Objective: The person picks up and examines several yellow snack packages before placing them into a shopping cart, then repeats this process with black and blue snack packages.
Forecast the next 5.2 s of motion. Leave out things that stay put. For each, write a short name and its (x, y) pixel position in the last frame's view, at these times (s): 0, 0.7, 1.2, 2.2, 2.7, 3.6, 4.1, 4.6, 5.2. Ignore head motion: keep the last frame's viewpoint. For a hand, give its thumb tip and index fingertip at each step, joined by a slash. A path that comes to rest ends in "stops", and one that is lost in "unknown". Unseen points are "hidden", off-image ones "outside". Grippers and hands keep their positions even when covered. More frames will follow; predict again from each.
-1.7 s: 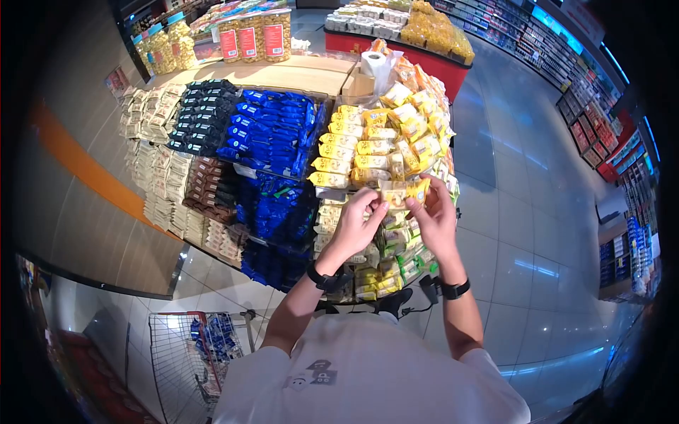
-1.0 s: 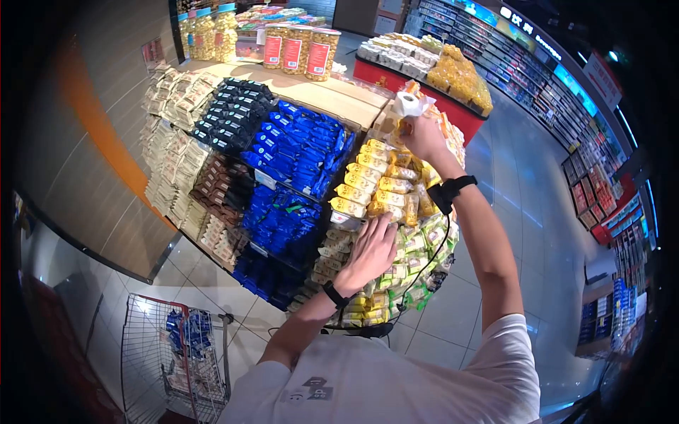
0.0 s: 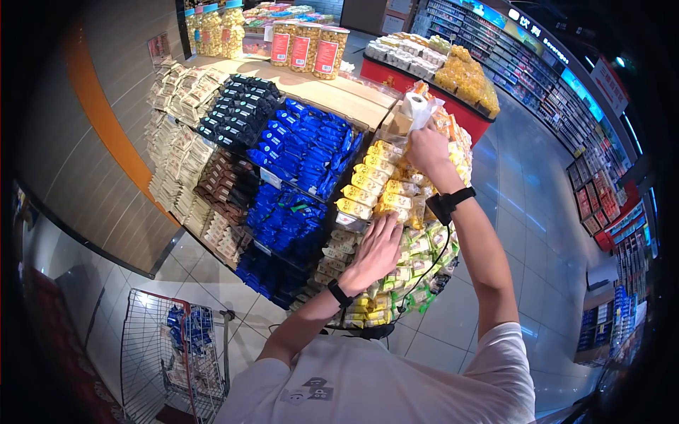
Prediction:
left hand: (398, 246)/(399, 223) (397, 244)/(399, 224) (380, 153)/(384, 151) (396, 149)/(411, 139) (398, 152)/(412, 139) (398, 152)/(414, 134) (397, 153)/(418, 136) (394, 154)/(422, 134) (392, 153)/(419, 131)

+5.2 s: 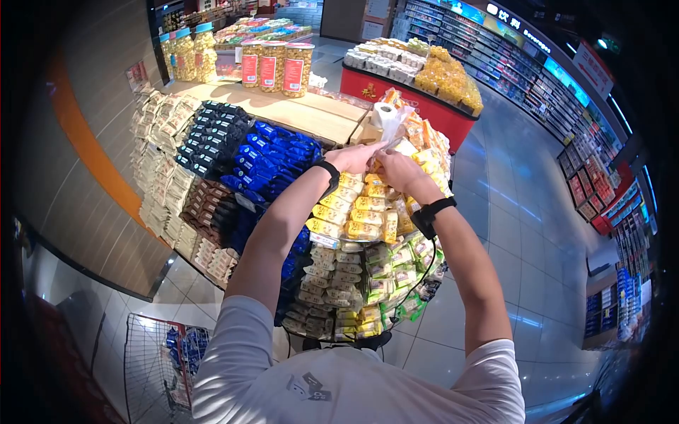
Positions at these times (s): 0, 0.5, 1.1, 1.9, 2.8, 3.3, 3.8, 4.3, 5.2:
green and white snack package: hidden hidden hidden hidden hidden (413, 277) (403, 276) (410, 274) (389, 285)
left hand: (362, 167)/(389, 142) (366, 166)/(382, 147) (361, 160)/(366, 151) (302, 261)/(321, 246) (360, 365)/(359, 358) (377, 356)/(371, 349) (342, 409)/(334, 406) (341, 423)/(339, 421) (338, 420)/(338, 419)
right hand: (381, 170)/(380, 158) (379, 171)/(380, 166) (383, 165)/(384, 166) (504, 225)/(498, 213) (406, 328)/(407, 323) (412, 283)/(412, 273) (413, 278)/(406, 273) (420, 275)/(413, 267) (396, 292)/(391, 280)

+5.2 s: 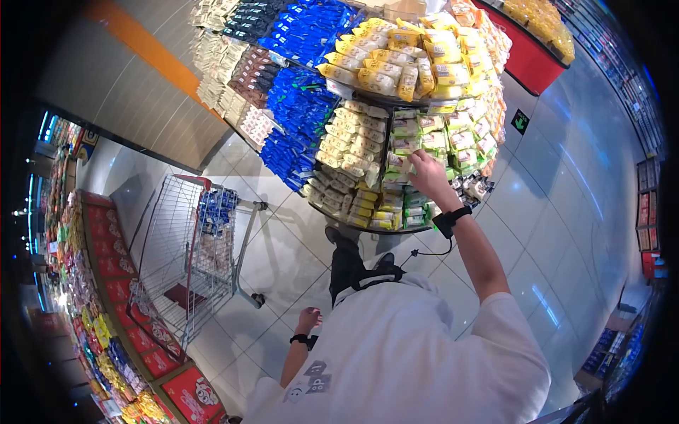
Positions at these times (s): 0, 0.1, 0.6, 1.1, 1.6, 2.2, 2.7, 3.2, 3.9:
wire shopping cart with red trim: (194, 257) (194, 257) (194, 257) (194, 257) (194, 257) (194, 257) (191, 258) (190, 247) (182, 238)
left hand: (318, 310)/(320, 310) (318, 311)/(320, 310) (317, 311)/(318, 311) (309, 319)/(312, 320) (281, 318)/(281, 319) (218, 314)/(217, 313) (198, 272)/(187, 263) (205, 226)/(200, 222) (193, 212)/(191, 211)
right hand: (414, 174)/(411, 158) (412, 174)/(410, 159) (411, 178)/(410, 156) (410, 238)/(410, 227) (413, 294)/(412, 294) (334, 293)/(334, 291) (351, 303)/(348, 306) (329, 261)/(329, 263) (321, 245)/(321, 246)

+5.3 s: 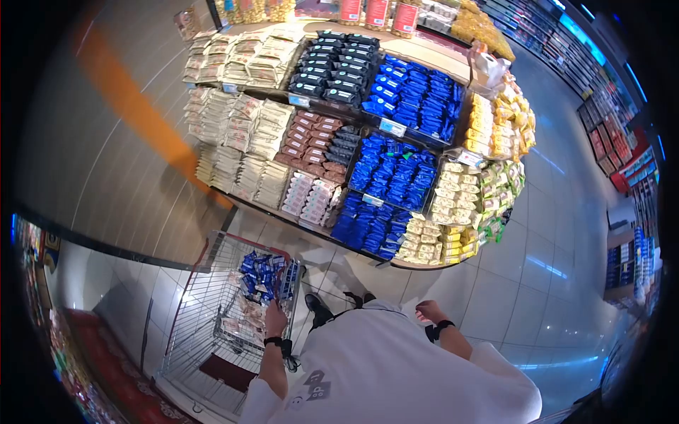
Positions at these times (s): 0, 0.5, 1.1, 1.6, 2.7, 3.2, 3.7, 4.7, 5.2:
black snack package: hidden hidden hidden hidden hidden hidden (275, 285) (256, 293) (248, 294)
left hand: (278, 306)/(276, 304) (283, 308)/(283, 304) (236, 278)/(239, 273) (271, 291)/(268, 290) (266, 325)/(259, 327) (276, 293)/(273, 294) (276, 282)/(274, 285) (260, 293)/(253, 295) (251, 296)/(246, 296)
right hand: (417, 307)/(414, 309) (416, 310)/(414, 312) (406, 329)/(404, 329) (400, 350)/(399, 349) (401, 322)/(401, 322) (397, 323)/(397, 321) (401, 341)/(402, 339) (403, 345)/(404, 342) (396, 330)/(400, 328)

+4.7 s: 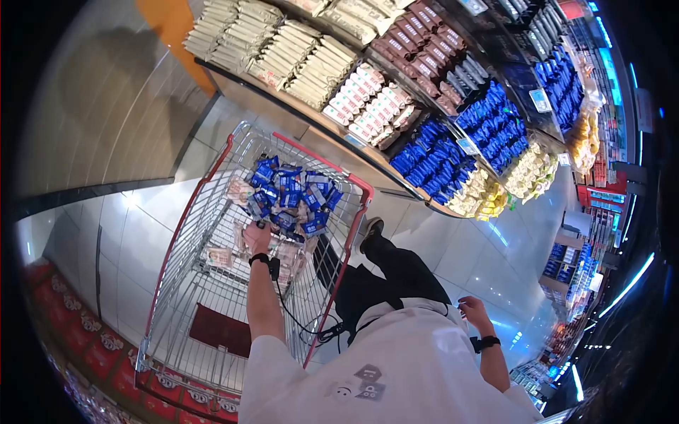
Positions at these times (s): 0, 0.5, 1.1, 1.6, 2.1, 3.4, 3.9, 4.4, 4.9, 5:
black snack package: (261, 225) (255, 230) (383, 244) (495, 203) (529, 185) (548, 120) (550, 117) (536, 115) (514, 84) (519, 75)
left hand: (268, 224)/(257, 227) (260, 233)/(250, 231) (364, 246)/(358, 232) (478, 216)/(468, 200) (476, 221)/(467, 203) (443, 248)/(436, 238) (448, 242)/(441, 233) (442, 250)/(434, 241) stops
right hand: (461, 306)/(459, 302) (458, 291)/(457, 287) (484, 251)/(473, 219) (497, 205)/(485, 188) (526, 186)/(519, 159) (547, 121)/(538, 89) (550, 119)/(542, 88) (539, 114)/(529, 86) (512, 93)/(515, 69) (515, 84)/(520, 64)

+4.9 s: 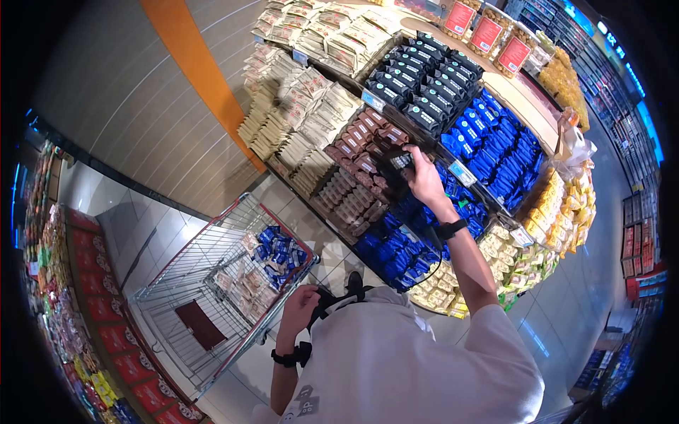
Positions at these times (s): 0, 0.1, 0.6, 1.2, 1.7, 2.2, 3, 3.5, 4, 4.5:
black snack package: (402, 163) (409, 153) (414, 141) (411, 138) (413, 139) (411, 141) (414, 149) (413, 147) (416, 152) (411, 153)
right hand: (410, 173)/(408, 149) (416, 163)/(415, 143) (419, 150)/(412, 132) (411, 146)/(407, 134) (410, 147)/(408, 137) (409, 148)/(408, 142) (414, 189)/(418, 171) (418, 154)/(420, 147) (412, 156)/(419, 148) (413, 161)/(415, 148)

